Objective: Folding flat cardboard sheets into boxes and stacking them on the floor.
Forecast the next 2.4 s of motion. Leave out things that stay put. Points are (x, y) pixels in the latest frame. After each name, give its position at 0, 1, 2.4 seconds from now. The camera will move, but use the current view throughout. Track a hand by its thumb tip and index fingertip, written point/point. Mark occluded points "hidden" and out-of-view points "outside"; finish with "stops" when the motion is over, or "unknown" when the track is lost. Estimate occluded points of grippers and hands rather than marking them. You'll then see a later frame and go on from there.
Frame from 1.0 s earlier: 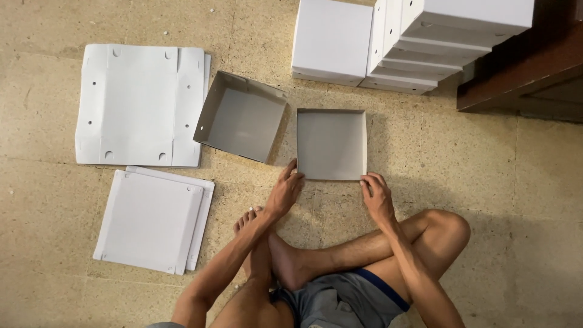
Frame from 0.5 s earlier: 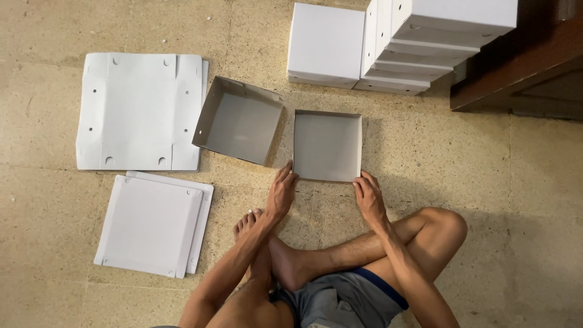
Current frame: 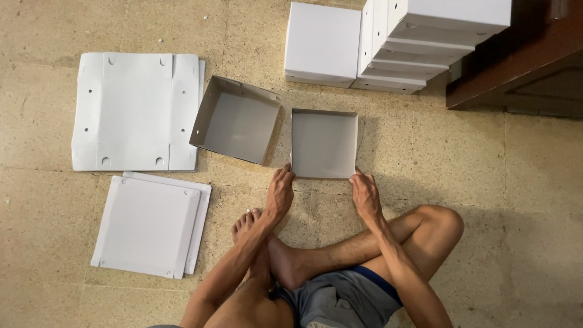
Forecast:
shallow cardboard box lid: (324, 144) (326, 149) (386, 172)
deep open cardboard box: (236, 120) (236, 120) (287, 157)
left hand: (293, 175)/(295, 176) (292, 175)/(287, 162) (299, 193)/(309, 192)
right hand: (351, 180)/(351, 181) (350, 159)/(354, 160) (427, 204)/(406, 194)

